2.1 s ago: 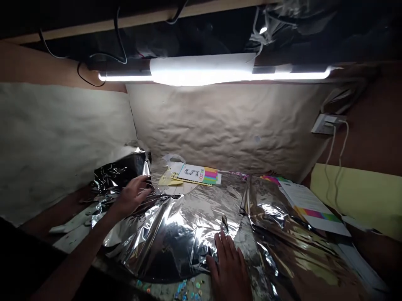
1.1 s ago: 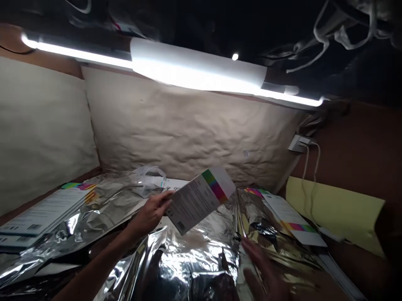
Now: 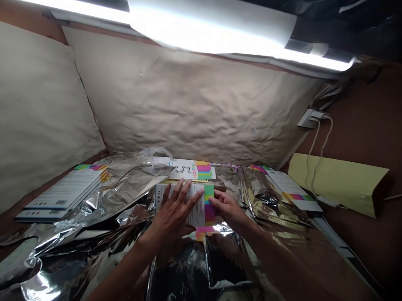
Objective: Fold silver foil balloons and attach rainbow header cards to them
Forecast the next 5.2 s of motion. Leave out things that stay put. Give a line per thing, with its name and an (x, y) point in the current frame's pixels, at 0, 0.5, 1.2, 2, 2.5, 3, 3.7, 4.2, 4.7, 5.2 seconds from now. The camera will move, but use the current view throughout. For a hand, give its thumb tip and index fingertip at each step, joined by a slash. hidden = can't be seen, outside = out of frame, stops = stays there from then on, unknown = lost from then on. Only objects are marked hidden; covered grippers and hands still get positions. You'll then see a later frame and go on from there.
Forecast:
white balloon packet with rainbow header: (187, 206) (190, 216) (192, 225) (195, 222) (191, 206) (193, 205) (186, 201) (203, 247) (204, 256) (205, 258)
folded silver foil balloon: (227, 259) (234, 296) (241, 227) (234, 217) (232, 198) (238, 192) hidden hidden hidden hidden
left hand: (197, 228)/(201, 189) (191, 243)/(200, 197) (196, 258)/(206, 204) (199, 248)/(205, 198) (193, 223)/(202, 191) (194, 220)/(204, 193) (200, 215)/(201, 189) (204, 216)/(205, 206) (205, 217)/(204, 219) (206, 224)/(204, 209)
right hand: (209, 196)/(199, 189) outside/(235, 299) (250, 237)/(235, 227) (236, 235)/(223, 225) (232, 203)/(230, 189) (229, 202)/(234, 188) (205, 217)/(231, 182) (219, 213)/(209, 204) (214, 214)/(209, 212) (215, 217)/(215, 206)

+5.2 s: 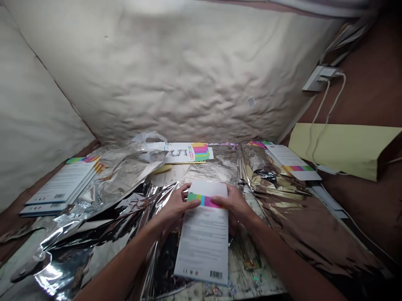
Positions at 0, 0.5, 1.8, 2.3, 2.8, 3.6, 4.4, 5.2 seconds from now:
white balloon packet with rainbow header: (203, 234) (210, 201) (207, 225) (206, 242) (208, 254) (217, 266) (222, 276) (225, 280)
left hand: (202, 204)/(202, 190) (206, 208)/(208, 196) (198, 198)/(200, 185) (201, 203)/(202, 200) (198, 207)/(194, 206) (195, 213)/(205, 210) (202, 226)/(212, 200) (203, 237)/(214, 235)
right hand: (212, 197)/(212, 186) (221, 195)/(218, 187) (213, 193)/(208, 170) (211, 203)/(210, 199) (212, 207)/(213, 202) (215, 238)/(210, 223) (218, 228)/(211, 221) (220, 237)/(220, 239)

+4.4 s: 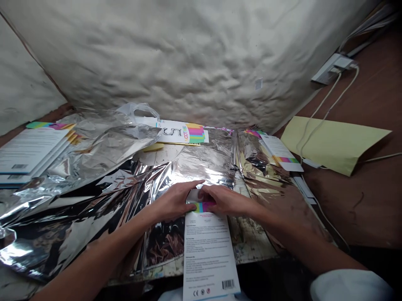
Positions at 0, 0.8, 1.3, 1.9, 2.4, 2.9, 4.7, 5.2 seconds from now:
white balloon packet with rainbow header: (209, 249) (211, 253) (213, 247) (192, 229) (184, 225) (193, 203) outside outside
large silver foil balloon: (79, 192) (79, 192) (79, 192) (79, 192) (79, 192) (79, 192) (53, 130) (228, 191)
left hand: (194, 206)/(205, 182) (194, 217)/(205, 215) (204, 213)/(209, 195) (205, 197)/(204, 200) (201, 192)/(196, 188) (179, 162)/(189, 163) (42, 197)/outside (207, 228)/(216, 225)
right hand: (209, 209)/(203, 203) (211, 216)/(210, 218) (213, 210)/(214, 202) (212, 199)/(209, 200) (202, 190)/(196, 185) (216, 166)/(223, 176) (195, 57)/(203, 58) (261, 120)/(247, 125)

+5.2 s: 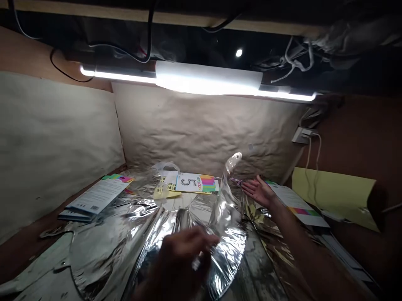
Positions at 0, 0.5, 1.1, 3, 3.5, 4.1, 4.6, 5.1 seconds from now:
large silver foil balloon: (223, 222) (252, 227) (235, 210) (229, 218) stops
gold-tinted silver foil balloon: (286, 247) (286, 247) (286, 247) (286, 247) (304, 263) (331, 286) (313, 275) (307, 262)
white balloon packet with rainbow header: (300, 207) (300, 207) (300, 207) (300, 207) (300, 207) (300, 207) (295, 199) (295, 188)
left hand: (207, 247)/(215, 250) (241, 287)/(252, 277) (195, 187)/(194, 179) unknown
right hand: (255, 173)/(247, 177) (261, 189)/(256, 187) (253, 179)/(256, 177) (230, 220)/(229, 200) unknown

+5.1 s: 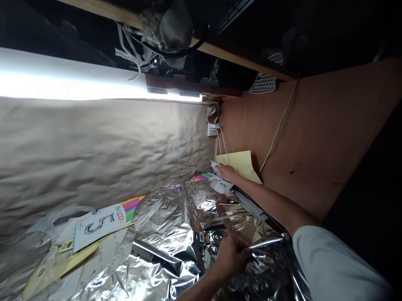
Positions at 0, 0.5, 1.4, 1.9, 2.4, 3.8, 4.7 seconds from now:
gold-tinted silver foil balloon: (236, 238) (222, 238) (229, 243) (238, 246) (232, 247) (252, 268) (218, 235)
white balloon packet with rainbow header: (220, 174) (228, 176) (222, 185) (218, 183) (225, 178) stops
left hand: (249, 252)/(251, 259) (227, 225)/(226, 232) (227, 218)/(223, 218) (235, 241)/(225, 246) (230, 242)/(220, 250) (244, 227)/(239, 231) (162, 193)/(160, 198)
right hand: (217, 176)/(217, 171) (225, 172)/(225, 168) (235, 213)/(237, 214) (213, 188)/(214, 183) (222, 175)/(223, 171) (292, 251)/(280, 246) (289, 270)/(288, 277)

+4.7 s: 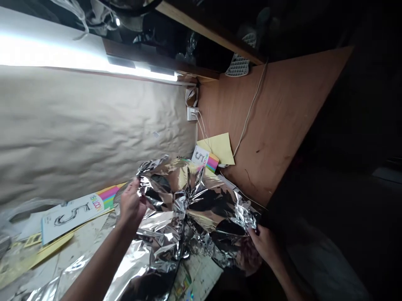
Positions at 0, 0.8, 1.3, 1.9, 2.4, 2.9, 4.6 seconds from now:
gold-tinted silver foil balloon: (192, 205) (176, 228) (141, 247) (133, 268) (130, 275) (124, 283) (146, 264)
left hand: (139, 177)/(137, 182) (113, 200)/(121, 206) outside outside outside outside outside

